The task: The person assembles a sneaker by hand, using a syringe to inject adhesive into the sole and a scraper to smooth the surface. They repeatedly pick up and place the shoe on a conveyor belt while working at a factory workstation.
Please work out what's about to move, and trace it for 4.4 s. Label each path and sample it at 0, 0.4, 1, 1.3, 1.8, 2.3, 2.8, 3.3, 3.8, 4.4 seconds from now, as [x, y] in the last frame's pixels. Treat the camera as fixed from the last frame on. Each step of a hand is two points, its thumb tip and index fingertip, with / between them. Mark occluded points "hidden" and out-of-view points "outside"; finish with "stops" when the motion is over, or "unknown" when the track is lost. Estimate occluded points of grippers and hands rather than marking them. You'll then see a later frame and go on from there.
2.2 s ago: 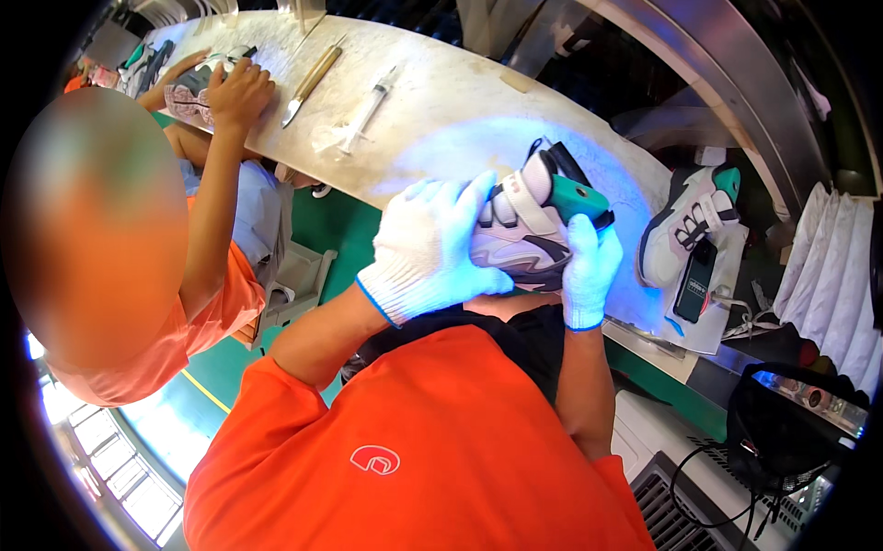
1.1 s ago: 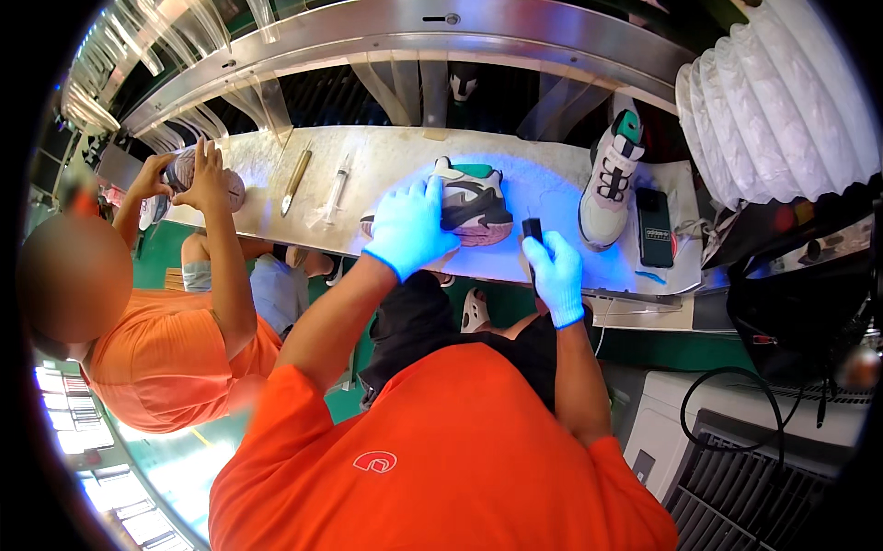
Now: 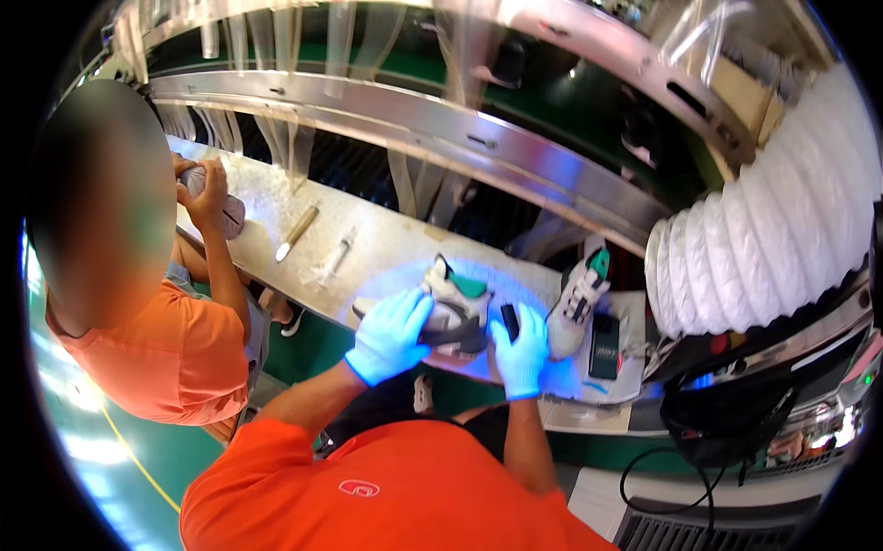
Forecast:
white sneaker with dark sole and green last: [444, 310] [461, 320] outside hidden hidden hidden hidden hidden hidden hidden
white sneaker with dark sole and green last: [578, 300] [578, 300] [578, 300] [578, 300] [577, 304] [547, 309] [541, 333] [508, 334] [573, 325] hidden
left hand: [425, 343]/[432, 296] [432, 352]/[433, 310] [420, 390]/[416, 358] [407, 390]/[401, 360] [560, 344]/[534, 288] [550, 307]/[548, 302] [533, 354]/[529, 347] [505, 353]/[507, 346] [426, 324]/[419, 287] [411, 322]/[405, 294]
right hand: [496, 328]/[519, 308] [487, 334]/[490, 305] outside [554, 174]/[576, 149] [559, 340]/[579, 339] [530, 342]/[562, 330] [513, 387]/[550, 356] [491, 399]/[517, 357] [590, 336]/[579, 328] [660, 270]/[650, 265]

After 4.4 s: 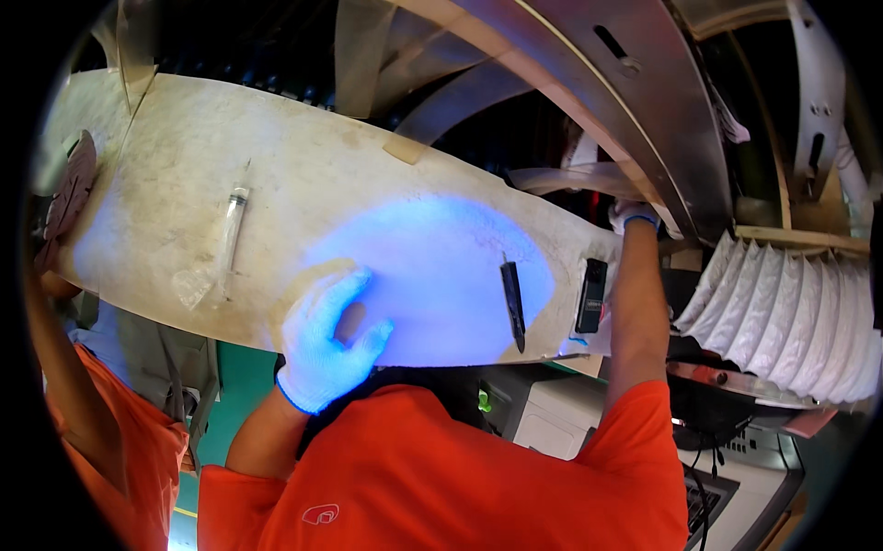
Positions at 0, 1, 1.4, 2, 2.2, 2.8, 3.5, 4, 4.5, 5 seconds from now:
black marker pen: [513, 303] [513, 303] [513, 303] [513, 303] [513, 303] [513, 303] [513, 303] [513, 303] [539, 275] [568, 307]
white shoe upper on green last: hidden hidden hidden hidden hidden [393, 303] [372, 291] [364, 311] [354, 322] [377, 327]
black and pink shoe sole: hidden hidden hidden hidden hidden hidden [475, 253] [459, 270] [446, 289] [451, 284]
left hand: [378, 323]/[360, 277] [403, 316]/[392, 283] [401, 297]/[390, 261] [433, 47]/[418, 31] [418, 22]/[407, 11] [261, 326]/[300, 297] [427, 333]/[455, 295] [416, 366]/[435, 349] [383, 395]/[407, 395] [369, 394]/[396, 390]
right hand: [640, 197]/[631, 189] [643, 169]/[644, 168] [679, 216]/[704, 208] unknown

